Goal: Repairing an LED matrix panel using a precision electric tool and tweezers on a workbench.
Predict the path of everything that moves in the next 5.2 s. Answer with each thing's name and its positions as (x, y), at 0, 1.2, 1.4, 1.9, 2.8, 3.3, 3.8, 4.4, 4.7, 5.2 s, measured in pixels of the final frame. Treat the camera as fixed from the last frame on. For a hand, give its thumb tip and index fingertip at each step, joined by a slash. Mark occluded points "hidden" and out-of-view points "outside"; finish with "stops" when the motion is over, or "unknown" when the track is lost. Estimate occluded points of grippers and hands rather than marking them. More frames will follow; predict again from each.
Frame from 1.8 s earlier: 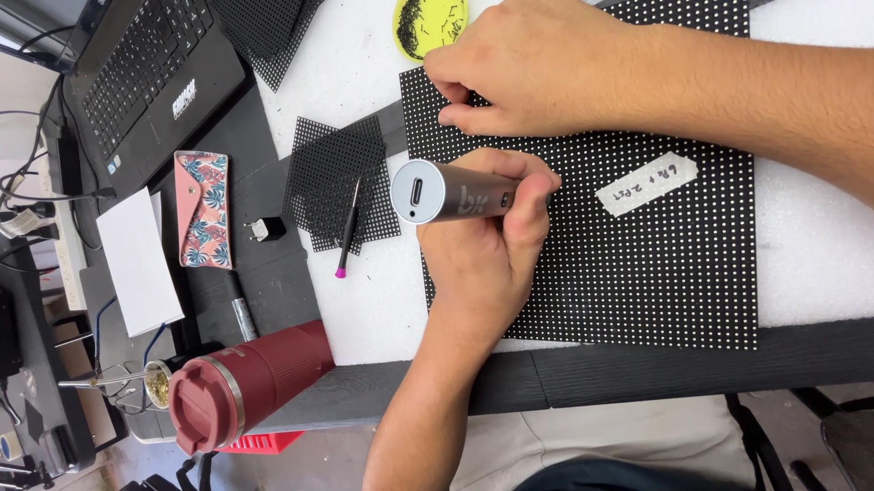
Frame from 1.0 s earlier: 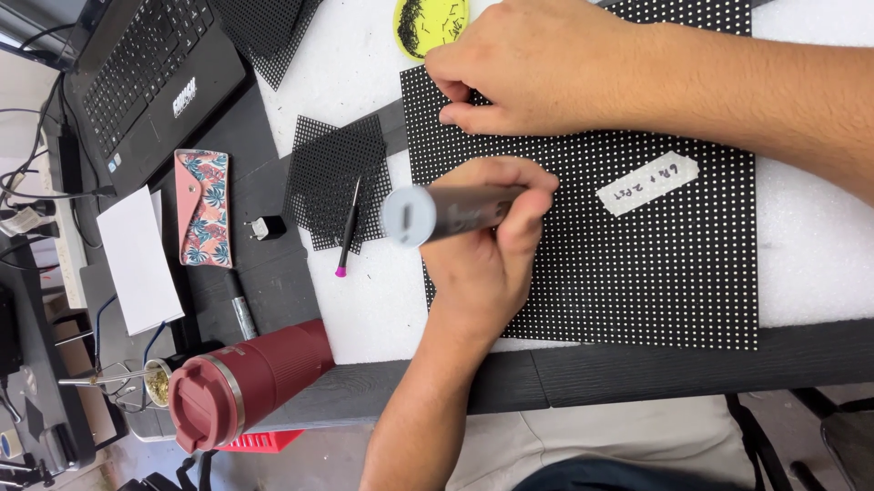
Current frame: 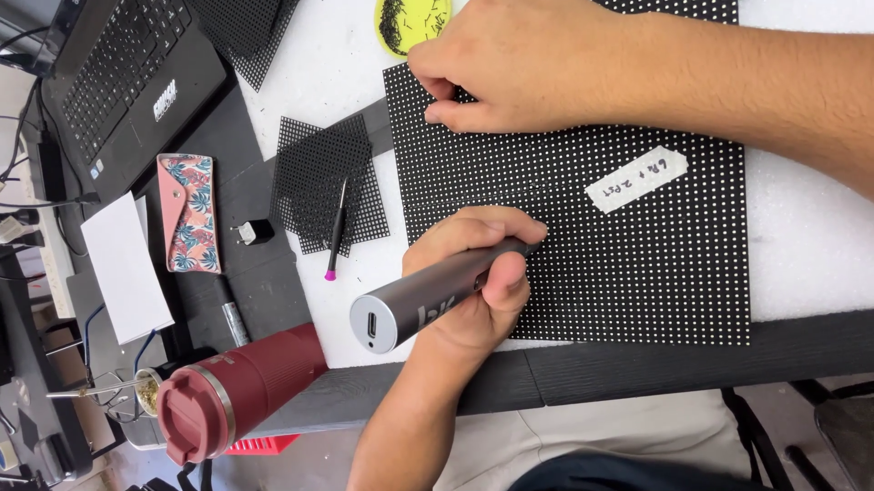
silver electric screwdriver: (442, 286) (454, 279) (451, 275) (451, 285) (380, 282) (382, 276) (387, 274) (396, 282) (397, 285) (404, 285)
left hand: (510, 264)/(493, 237) (526, 252)/(504, 238) (524, 250)/(503, 234) (519, 265)/(500, 239) (444, 263)/(428, 231) (445, 252)/(426, 228) (451, 244)/(432, 229) (459, 247)/(444, 231) (460, 247)/(449, 240) (467, 248)/(456, 240)

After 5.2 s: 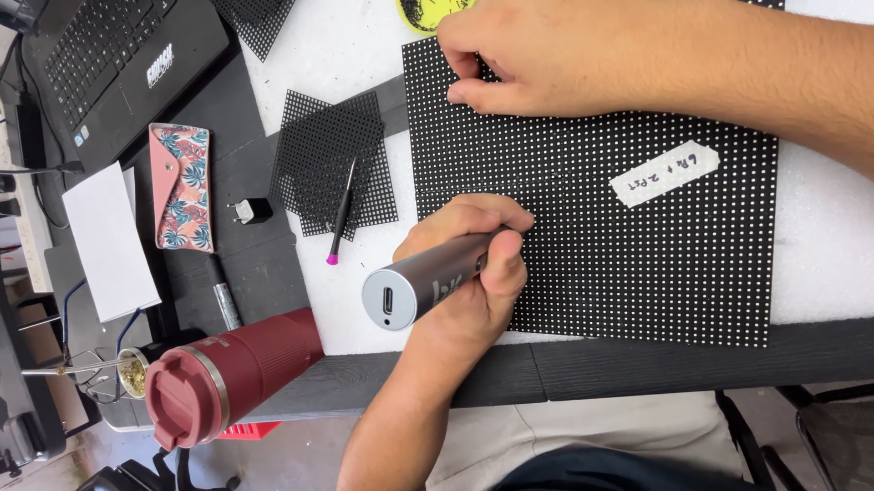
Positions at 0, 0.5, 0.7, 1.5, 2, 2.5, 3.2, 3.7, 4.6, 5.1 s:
silver electric screwdriver: (440, 271) (352, 269) (356, 268) (364, 265) (385, 274) (388, 268) (397, 267) (257, 267) (348, 325) (356, 330)
left hand: (512, 234)/(495, 227) (412, 255)/(398, 228) (418, 254)/(402, 226) (429, 241)/(416, 219) (451, 243)/(435, 222) (453, 237)/(444, 220) (462, 230)/(462, 231) (278, 258)/(298, 236) (407, 314)/(405, 275) (415, 316)/(413, 277)

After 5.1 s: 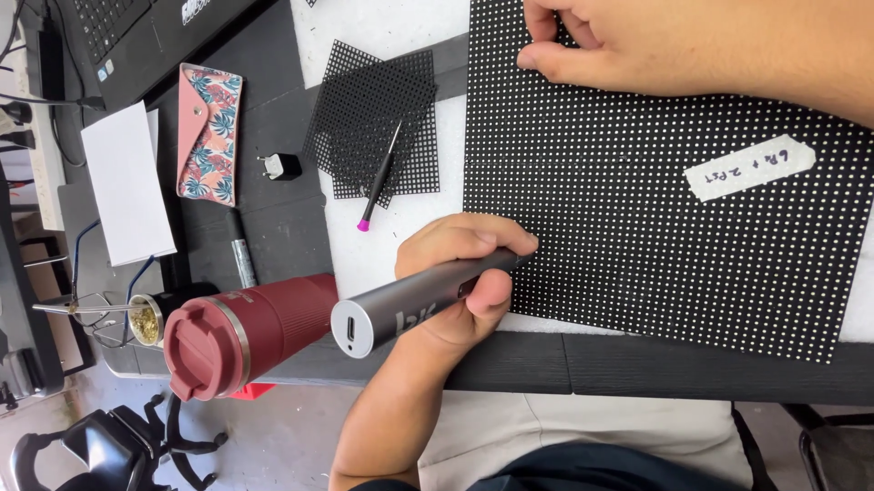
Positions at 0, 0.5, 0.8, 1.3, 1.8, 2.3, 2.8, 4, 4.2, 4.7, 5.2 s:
silver electric screwdriver: (425, 295) (451, 327) (455, 323) (451, 318) (453, 315) (446, 324) (482, 311) (501, 324) (504, 329) (511, 330) (516, 326)
left hand: (497, 286)/(487, 246) (521, 286)/(505, 267) (528, 285)/(509, 265) (524, 274)/(508, 260) (530, 270)/(514, 262) (535, 318)/(520, 264) (563, 298)/(547, 255) (586, 293)/(557, 261) (590, 298)/(560, 264) (602, 291)/(568, 264) (605, 289)/(570, 264)

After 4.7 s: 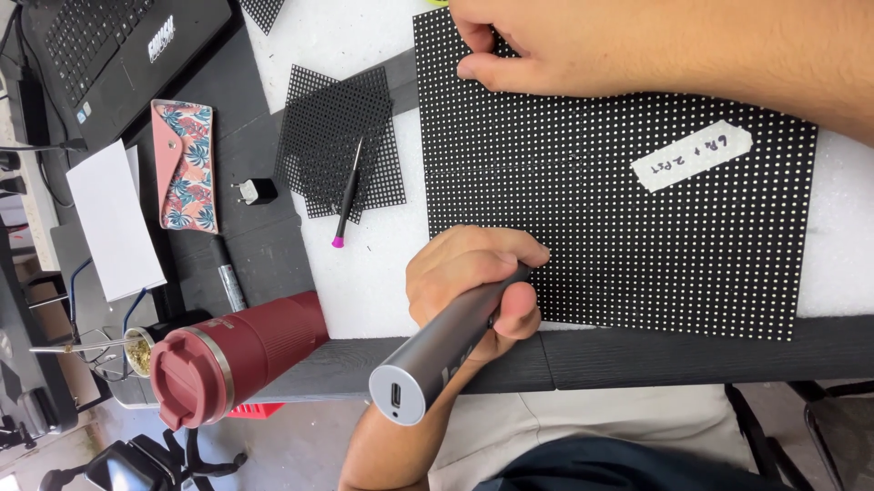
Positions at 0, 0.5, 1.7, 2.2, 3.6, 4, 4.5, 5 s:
silver electric screwdriver: (447, 340) (449, 335) (471, 308) (484, 319) (505, 326) (509, 332) (278, 293) (284, 350)
left hand: (524, 295)/(504, 268) (526, 293)/(504, 269) (560, 298)/(541, 255) (568, 296)/(543, 259) (596, 290)/(566, 268) (595, 295)/(565, 271) (291, 291)/(317, 256) (294, 341)/(309, 300)

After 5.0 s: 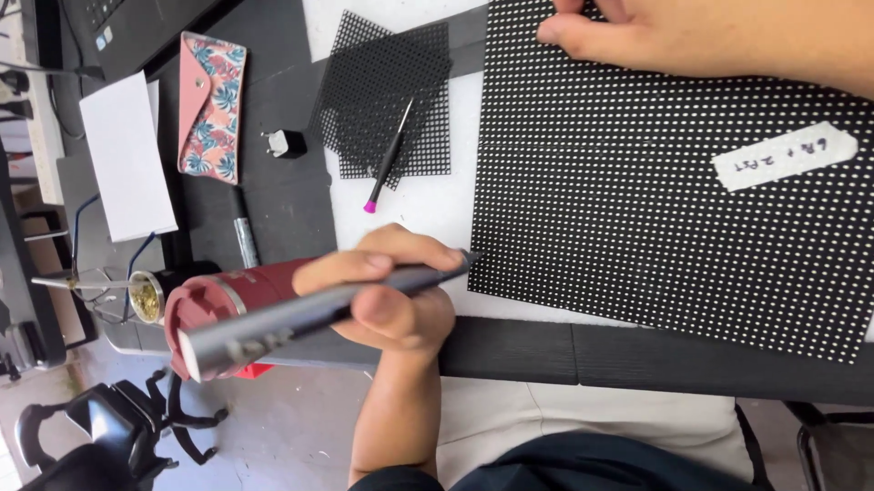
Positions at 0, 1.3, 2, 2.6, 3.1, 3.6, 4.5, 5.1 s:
silver electric screwdriver: (328, 308) (412, 156) hidden hidden (435, 183) stops
yellow dish of tiny screws: outside outside outside (514, 158) (515, 153) (519, 157) (552, 151) (552, 148)
left hand: (360, 299)/(366, 258) (452, 135)/(426, 117) outside (523, 180)/(506, 110) (497, 134)/(493, 121) (487, 144)/(466, 149) (415, 204)/(438, 183) (413, 255)/(417, 243)
right hand: (542, 31)/(579, 41) outside outside (526, 104)/(535, 91) (522, 107)/(539, 105) (535, 106)/(552, 109) (556, 105)/(577, 109) (554, 104)/(574, 107)

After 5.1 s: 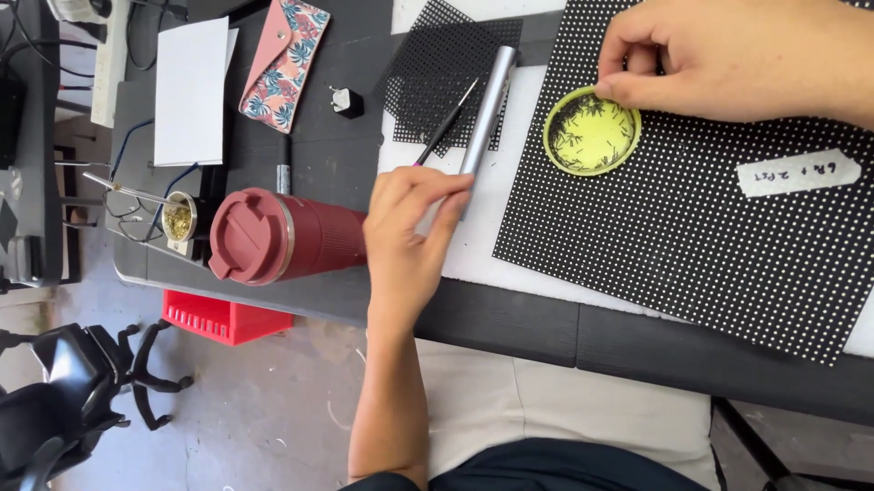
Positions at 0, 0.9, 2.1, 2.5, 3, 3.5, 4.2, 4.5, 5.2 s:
left hand: (460, 192)/(466, 181) (478, 161)/(478, 163) (530, 229)/(534, 233) (532, 224)/(541, 233) (535, 225)/(539, 239) (545, 227)/(543, 239) (540, 228)/(545, 239) (533, 233)/(550, 234) (490, 234)/(510, 222)

